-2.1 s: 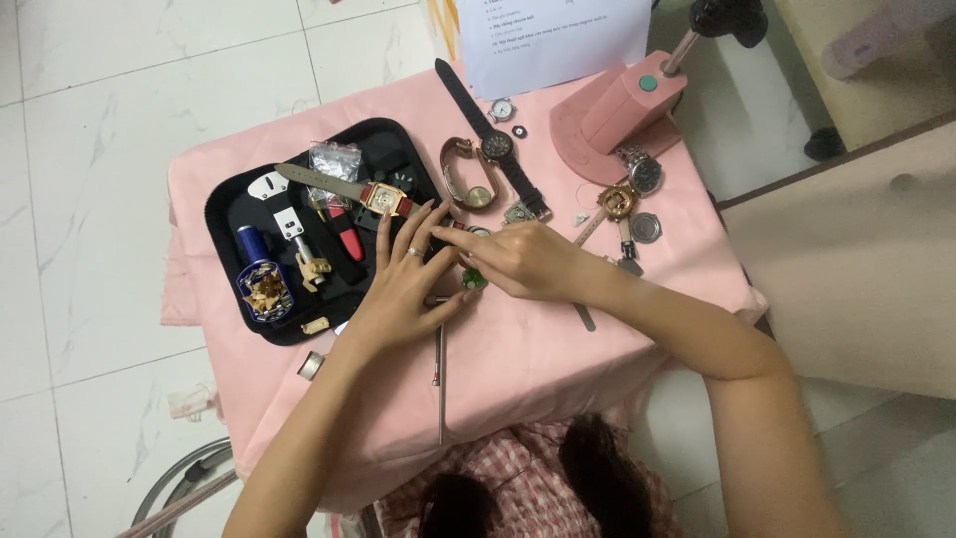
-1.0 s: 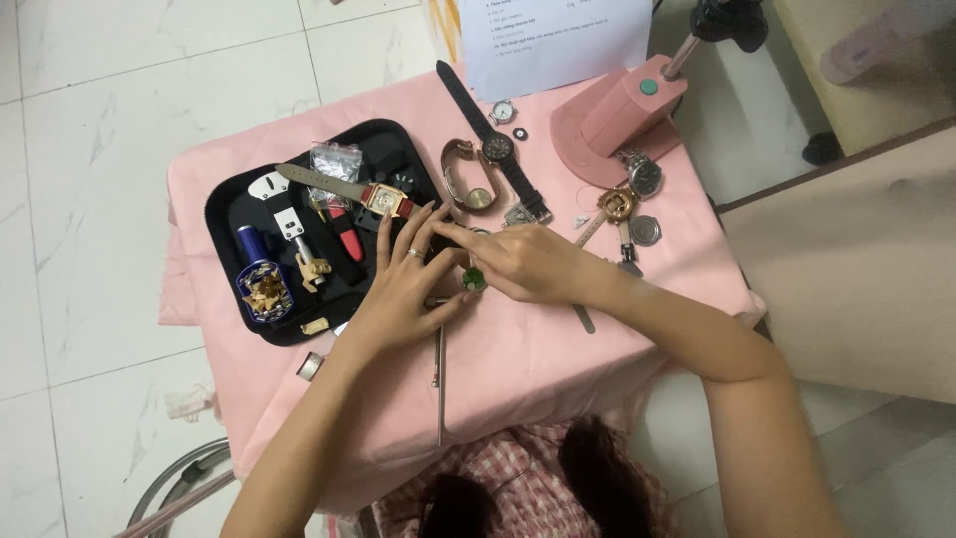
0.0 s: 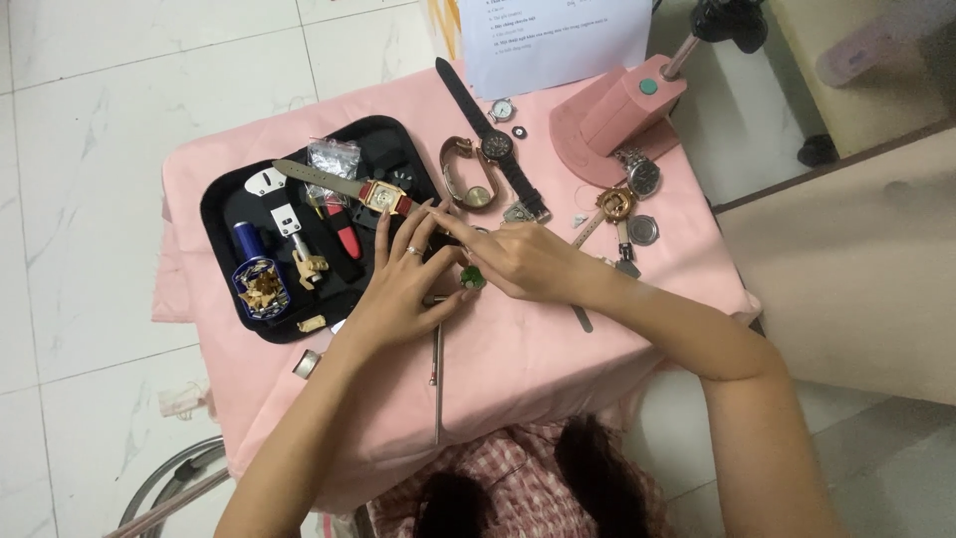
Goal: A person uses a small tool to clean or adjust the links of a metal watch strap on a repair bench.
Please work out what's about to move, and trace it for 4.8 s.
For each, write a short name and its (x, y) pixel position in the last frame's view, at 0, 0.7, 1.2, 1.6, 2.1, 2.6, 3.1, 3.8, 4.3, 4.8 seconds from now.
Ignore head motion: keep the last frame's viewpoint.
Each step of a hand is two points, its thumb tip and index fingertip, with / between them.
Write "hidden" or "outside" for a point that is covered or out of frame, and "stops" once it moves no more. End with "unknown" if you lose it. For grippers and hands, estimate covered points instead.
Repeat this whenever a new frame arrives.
right hand: (472, 254)/(434, 212) (473, 259)/(435, 219) (469, 266)/(445, 229) (477, 259)/(442, 226) (480, 258)/(444, 223) (481, 257)/(445, 226) (474, 259)/(445, 226) (478, 259)/(447, 232) (481, 258)/(447, 232) (476, 258)/(434, 224)

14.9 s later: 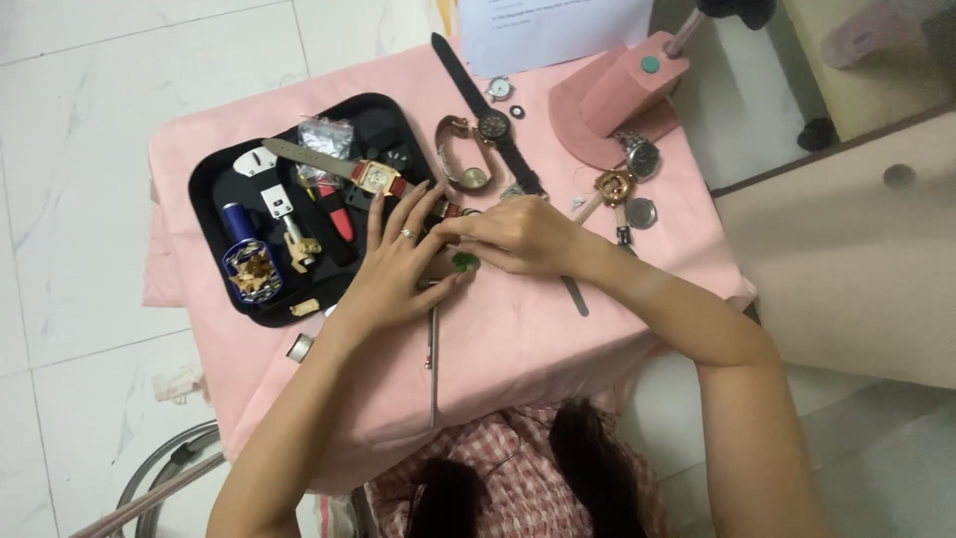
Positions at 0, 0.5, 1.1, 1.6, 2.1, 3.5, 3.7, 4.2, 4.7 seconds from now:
right hand: (463, 245)/(436, 224) (466, 245)/(440, 230) (455, 246)/(429, 227) (462, 243)/(435, 222) (468, 233)/(436, 212) stops

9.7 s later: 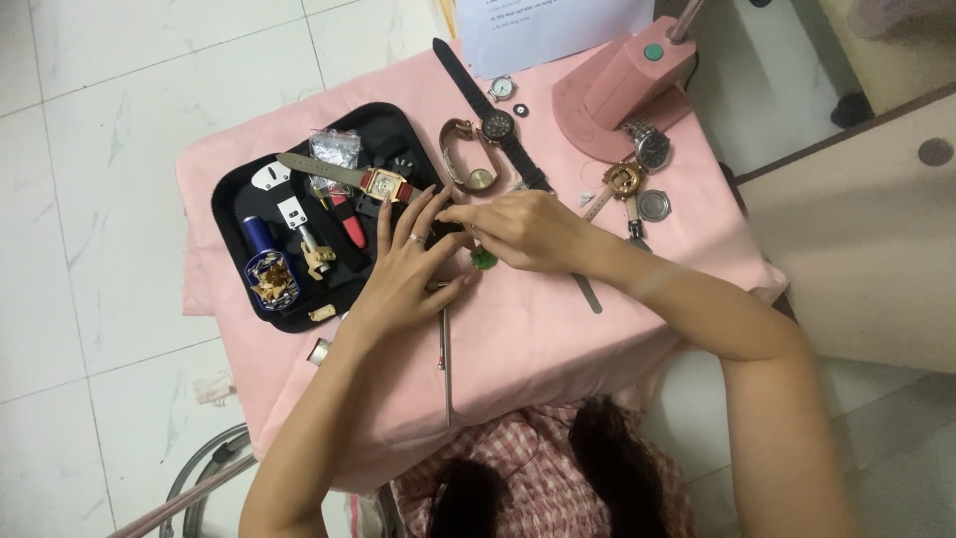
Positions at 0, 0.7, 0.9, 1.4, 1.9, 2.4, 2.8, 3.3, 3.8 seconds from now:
small thin metal tool: (466, 227) (457, 228) (456, 227) (462, 227) (459, 236) (459, 241) (458, 243) stops
right hand: (471, 228)/(437, 209) (463, 233)/(433, 205) (466, 234)/(433, 203) (469, 233)/(431, 203) (468, 246)/(435, 219) (469, 247)/(434, 222) (466, 251)/(427, 217) (458, 253)/(424, 214) (466, 255)/(447, 239)

